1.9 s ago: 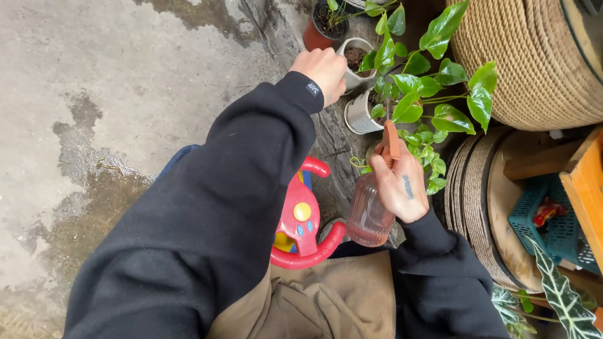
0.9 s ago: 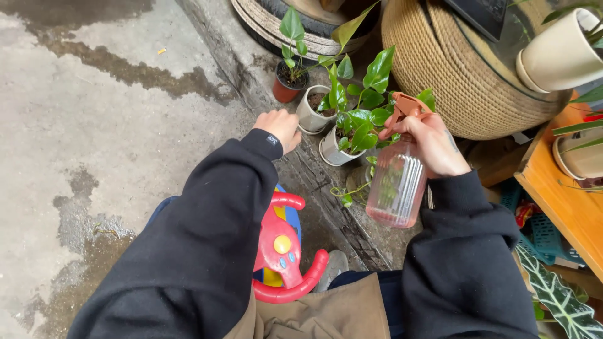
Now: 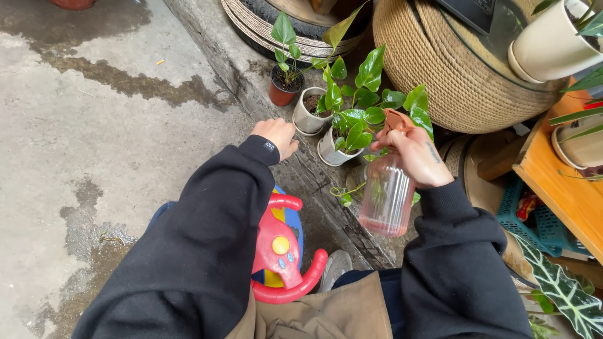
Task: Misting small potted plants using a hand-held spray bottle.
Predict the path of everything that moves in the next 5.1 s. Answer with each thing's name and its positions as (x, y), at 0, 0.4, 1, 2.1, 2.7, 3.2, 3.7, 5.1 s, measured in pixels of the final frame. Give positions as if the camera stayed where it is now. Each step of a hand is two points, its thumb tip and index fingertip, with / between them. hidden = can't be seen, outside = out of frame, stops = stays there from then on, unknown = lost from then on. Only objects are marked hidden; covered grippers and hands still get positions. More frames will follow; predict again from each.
pink translucent spray bottle: (389, 182) (383, 187) (347, 195) (411, 170) (412, 163) (404, 169) (393, 176) (388, 155)
left hand: (296, 142)/(286, 138) (294, 144)/(285, 141) (291, 146)/(280, 141) (296, 148)/(286, 142) (295, 149)/(284, 143) (296, 150)/(286, 143) (321, 172)/(311, 170) (385, 205)/(367, 183)
right hand: (372, 141)/(362, 145) (368, 155)/(360, 153) (328, 154)/(328, 149) (392, 123)/(384, 129) (385, 113)/(375, 119) (382, 116)/(381, 121) (373, 132)/(359, 137) (367, 96)/(353, 106)

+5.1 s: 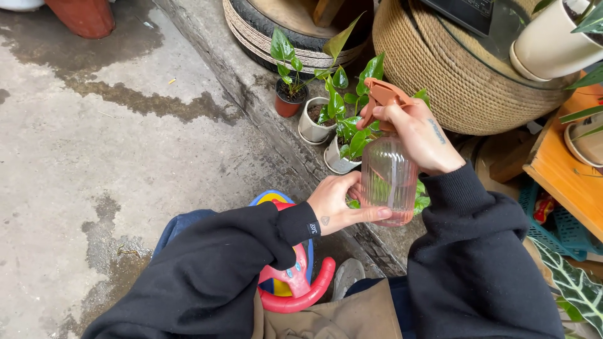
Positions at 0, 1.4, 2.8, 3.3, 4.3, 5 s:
pink translucent spray bottle: (387, 166) (401, 170) (392, 184) (385, 184) (365, 221) (407, 226)
left hand: (387, 216)/(370, 194) (386, 215)/(376, 194) (386, 227)/(378, 208) (385, 222)/(380, 201) (374, 245)/(360, 240) (256, 147)/(248, 140)
right hand: (361, 110)/(350, 120) (403, 113)/(385, 123) (378, 122)/(366, 132) (361, 129)/(351, 148) (359, 178)/(350, 178) (392, 182)/(382, 193)

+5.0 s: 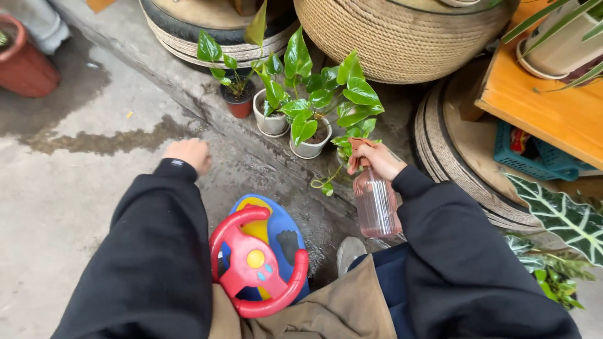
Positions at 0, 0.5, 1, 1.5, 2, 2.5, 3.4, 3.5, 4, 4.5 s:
pink translucent spray bottle: (375, 195) (341, 127) (361, 198) (364, 197) (365, 205) (366, 213) (369, 224) (367, 221) stops
left hand: (211, 159)/(202, 153) (231, 171)/(228, 167) (270, 178)/(271, 179) (365, 237)/(356, 223) (366, 244)/(356, 233) (373, 256)/(360, 239) (374, 270)/(365, 252) (373, 268)/(360, 249) (370, 268)/(359, 247) (374, 266)/(358, 245)
right hand: (348, 155)/(343, 169) (303, 117)/(301, 122) (319, 160)/(328, 149) (335, 157)/(332, 165) (336, 161)/(336, 173) (335, 171)/(342, 182) (341, 179)/(343, 192) (339, 177)/(347, 190) (343, 175)/(343, 180) (342, 174)/(342, 182)

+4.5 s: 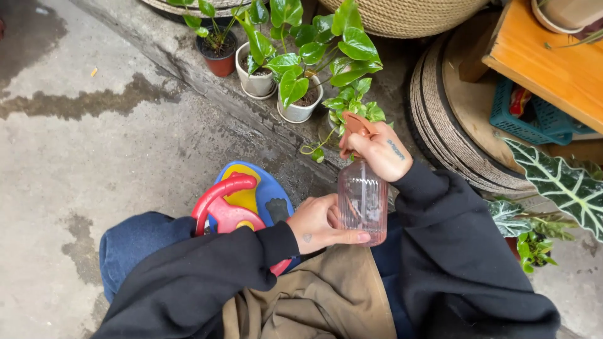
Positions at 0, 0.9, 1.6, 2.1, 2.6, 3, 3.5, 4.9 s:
pink translucent spray bottle: (362, 191) (341, 210) (343, 212) (347, 211) (349, 212) (364, 197) (369, 194) (359, 197)
left hand: (369, 240)/(351, 217) (364, 240)/(351, 221) (365, 243)/(351, 223) (365, 244)/(348, 222) (363, 244)/(347, 223) (362, 238)/(347, 219) (361, 240)/(346, 223) (356, 228)/(343, 221)
right hand: (337, 143)/(336, 151) (319, 166)/(325, 170) (323, 168)/(329, 173) (327, 167)/(334, 173) (335, 164)/(339, 174) (343, 145)/(339, 153) (352, 142)/(343, 149) (347, 141)/(339, 153)

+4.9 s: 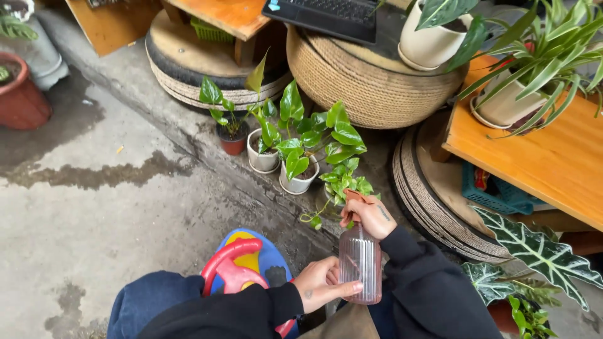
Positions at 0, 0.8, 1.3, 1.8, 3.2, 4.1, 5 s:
pink translucent spray bottle: (360, 256) (361, 258) (361, 257) (361, 258) (359, 259) (337, 225) (261, 214)
left hand: (360, 284)/(347, 280) (360, 290)/(353, 276) (360, 291)/(345, 278) (364, 293)/(345, 277) (357, 298)/(346, 276) (333, 244)/(334, 236) (265, 168)/(267, 158)
right hand: (346, 207)/(340, 218) (349, 208)/(343, 219) (337, 210)/(336, 226) (334, 208)/(336, 221) (342, 209)/(340, 226) (342, 213)/(333, 194) (308, 208)/(306, 191)

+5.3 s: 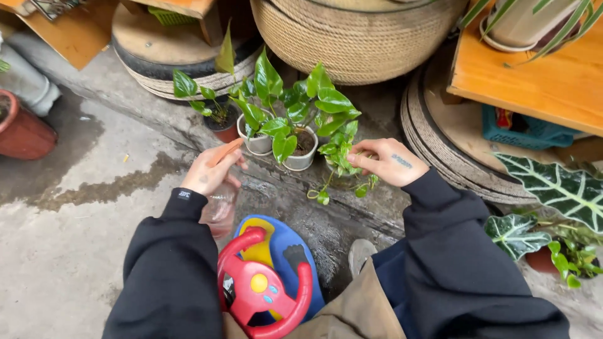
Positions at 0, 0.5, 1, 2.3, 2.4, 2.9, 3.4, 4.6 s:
pink translucent spray bottle: (220, 198) (223, 211) (223, 212) (341, 194) (348, 201) (344, 219) (349, 217) (354, 222)
left hand: (241, 150)/(247, 162) (246, 170)/(243, 186) (246, 166)/(240, 187) (334, 217)/(312, 194) (353, 248)/(336, 223) (360, 252)/(341, 240) (361, 254)/(339, 246) (365, 259)/(345, 248)
right hand: (348, 160)/(350, 159) (355, 175)/(358, 171) (341, 175)/(350, 175) (319, 167)/(318, 133) (325, 170)/(314, 151) (312, 189)/(304, 185) (327, 178)/(321, 177) (325, 187)/(322, 203)

